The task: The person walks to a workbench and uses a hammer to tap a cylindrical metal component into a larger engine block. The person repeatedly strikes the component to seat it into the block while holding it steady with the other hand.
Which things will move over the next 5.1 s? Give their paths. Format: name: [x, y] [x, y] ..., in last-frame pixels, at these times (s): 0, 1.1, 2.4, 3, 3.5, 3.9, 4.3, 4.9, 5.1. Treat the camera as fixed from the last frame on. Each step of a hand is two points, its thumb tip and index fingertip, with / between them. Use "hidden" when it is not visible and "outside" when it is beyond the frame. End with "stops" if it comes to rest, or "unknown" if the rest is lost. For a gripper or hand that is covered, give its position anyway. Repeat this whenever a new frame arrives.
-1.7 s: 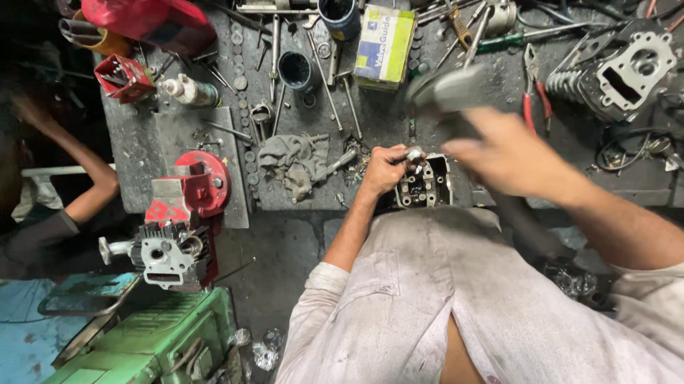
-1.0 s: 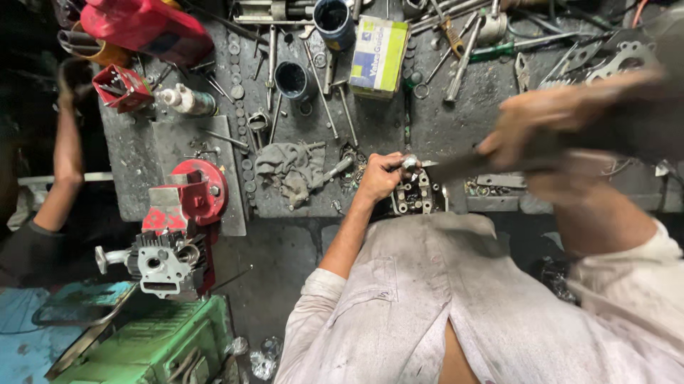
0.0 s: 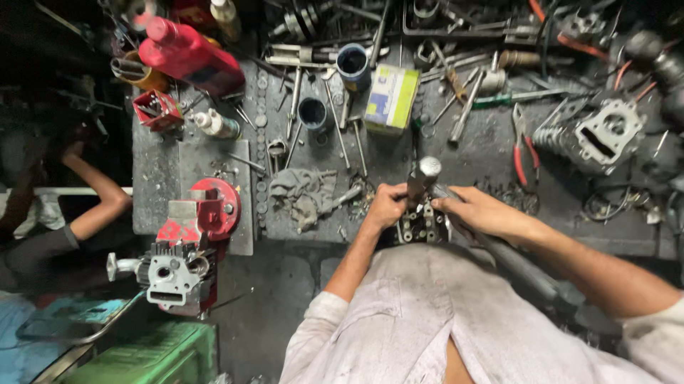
steel hammer with dark handle: [470, 224] [514, 171] [482, 203] [470, 209] [501, 185] [483, 220] [501, 178] [493, 210] [489, 212]
left hand: [405, 197]/[419, 189] [407, 188]/[419, 184] [404, 186]/[410, 178] [410, 191]/[415, 184] [416, 191]/[420, 188] [414, 193]/[420, 189] [409, 188]/[414, 184] stops
right hand: [436, 198]/[429, 193] [495, 169]/[488, 163] [451, 173]/[461, 193] [440, 182]/[444, 198] [473, 176]/[468, 177] [443, 188]/[451, 190] [489, 164]/[482, 172] [464, 187]/[465, 192] [462, 186]/[467, 192]

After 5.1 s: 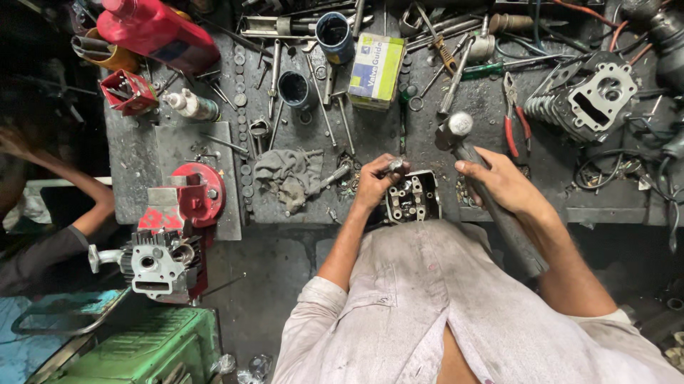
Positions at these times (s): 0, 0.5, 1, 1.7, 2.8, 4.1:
steel hammer with dark handle: [486, 192] [476, 192] [481, 182] [476, 177] [464, 207] [579, 118]
right hand: [460, 165]/[464, 172] [448, 167]/[451, 176] [455, 164]/[456, 171] [454, 172]/[455, 174] [423, 176]/[428, 186] [549, 148]/[511, 134]

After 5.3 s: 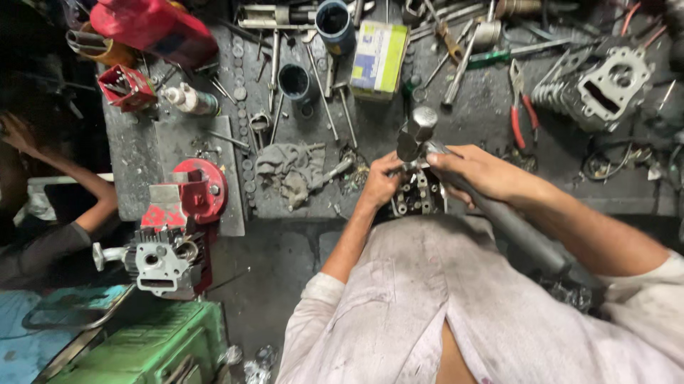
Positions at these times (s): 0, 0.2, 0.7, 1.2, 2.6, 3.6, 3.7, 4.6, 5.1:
steel hammer with dark handle: [472, 194] [516, 146] [470, 201] [602, 156] [492, 160] [492, 160] [492, 160] [492, 160] [495, 150]
cylindrical steel punch: [411, 166] [410, 165] [409, 163] [408, 161] [373, 200] [374, 261] [373, 264] [374, 184] [399, 154]
engine cylinder head with rocker mounts: [418, 194] [418, 194] [418, 194] [418, 194] [425, 193] [452, 239] [452, 241] [417, 187] [421, 189]
left hand: [400, 174]/[415, 157] [403, 174]/[417, 163] [408, 175]/[415, 161] [407, 172]/[417, 162] [392, 204]/[380, 189] [418, 256]/[388, 247] [423, 265]/[386, 249] [389, 201]/[382, 172] [403, 165]/[409, 147]
right hand: [434, 157]/[444, 179] [493, 139]/[467, 120] [432, 165]/[436, 181] [630, 185]/[570, 144] [447, 182]/[451, 154] [492, 237]/[501, 202] [492, 237]/[501, 204] [428, 174]/[439, 154] [478, 150]/[500, 142]

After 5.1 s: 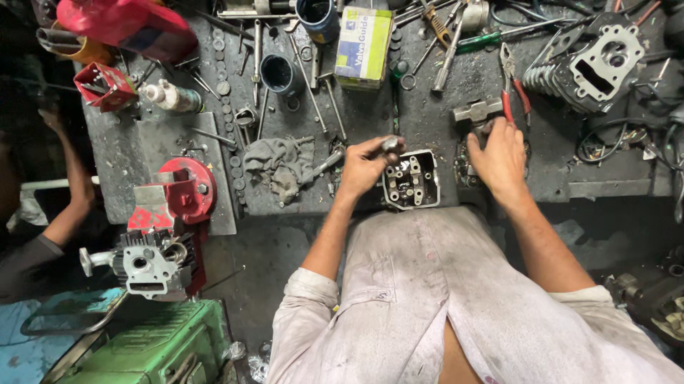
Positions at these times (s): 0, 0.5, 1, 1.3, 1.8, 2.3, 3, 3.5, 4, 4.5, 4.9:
steel hammer with dark handle: [486, 139] [490, 143] [490, 162] [605, 137] [465, 170] [575, 110] [578, 130] [475, 188] [474, 130] [540, 112] [458, 184]
cylindrical steel punch: [390, 146] [398, 145] [407, 152] [405, 155] [402, 155] [402, 158] [403, 158] [401, 160] [403, 157] [399, 157] [378, 152]
left hand: [394, 157]/[399, 138] [404, 159]/[408, 144] [406, 160]/[414, 152] [403, 162]/[413, 152] [402, 166]/[409, 157] stops
right hand: [470, 138]/[492, 129] [470, 141]/[494, 129] [463, 137]/[464, 141] [565, 131]/[540, 109] [421, 153]/[426, 161] [535, 158]/[506, 126] [563, 126]/[543, 137] [431, 160]/[431, 171] [451, 133]/[456, 114] [513, 135]/[490, 96] [431, 167]/[436, 164]

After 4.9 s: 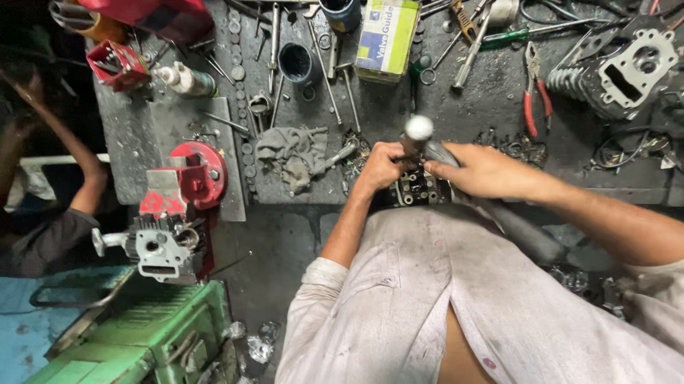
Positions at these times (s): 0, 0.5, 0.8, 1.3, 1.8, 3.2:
steel hammer with dark handle: [470, 187] [502, 145] stops
cylindrical steel punch: [389, 149] [362, 141] [383, 174] [377, 215] [374, 269] [384, 113]
engine cylinder head with rocker mounts: [421, 183] [421, 183] [422, 179] [439, 198] [453, 243] [413, 168]
left hand: [412, 166]/[419, 155] [374, 144]/[381, 140] [394, 197]/[391, 161] [400, 206]/[382, 207] [417, 256]/[386, 252] [379, 129]/[374, 113]
right hand: [443, 168]/[448, 164] [483, 135]/[508, 128] [447, 162]/[445, 139] [480, 188]/[470, 163] [511, 234]/[488, 206] [438, 134]/[442, 124]

